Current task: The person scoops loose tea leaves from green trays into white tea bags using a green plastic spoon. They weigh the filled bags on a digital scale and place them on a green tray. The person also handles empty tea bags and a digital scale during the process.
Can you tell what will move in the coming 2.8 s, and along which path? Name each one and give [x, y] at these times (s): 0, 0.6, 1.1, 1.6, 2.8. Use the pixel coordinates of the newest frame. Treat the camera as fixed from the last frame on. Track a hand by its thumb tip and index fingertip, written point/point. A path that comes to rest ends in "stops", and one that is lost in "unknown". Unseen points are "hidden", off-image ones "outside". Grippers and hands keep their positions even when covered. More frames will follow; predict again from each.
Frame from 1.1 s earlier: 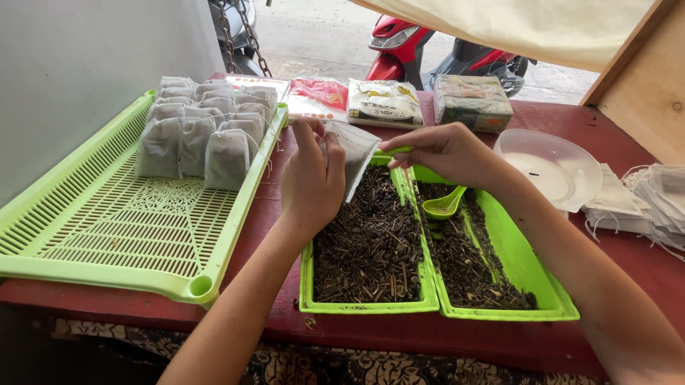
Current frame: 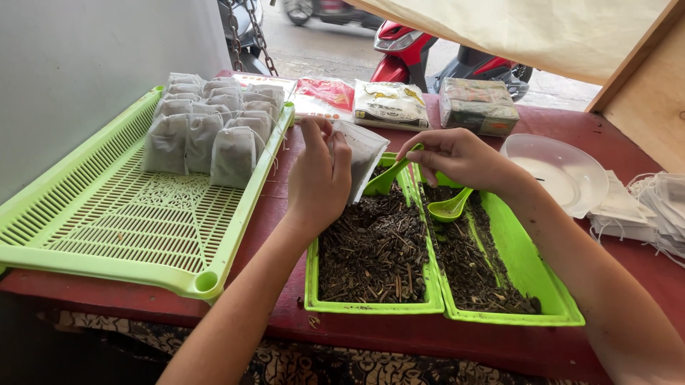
left hand: [341, 137]/[332, 132] [340, 138]/[333, 134] [343, 139]/[335, 134] [343, 139]/[334, 134] [326, 135]/[316, 135]
right hand: [411, 157]/[399, 156] [410, 161]/[402, 167] [412, 159]/[409, 180] [424, 139]/[421, 161] [417, 139]/[423, 160]

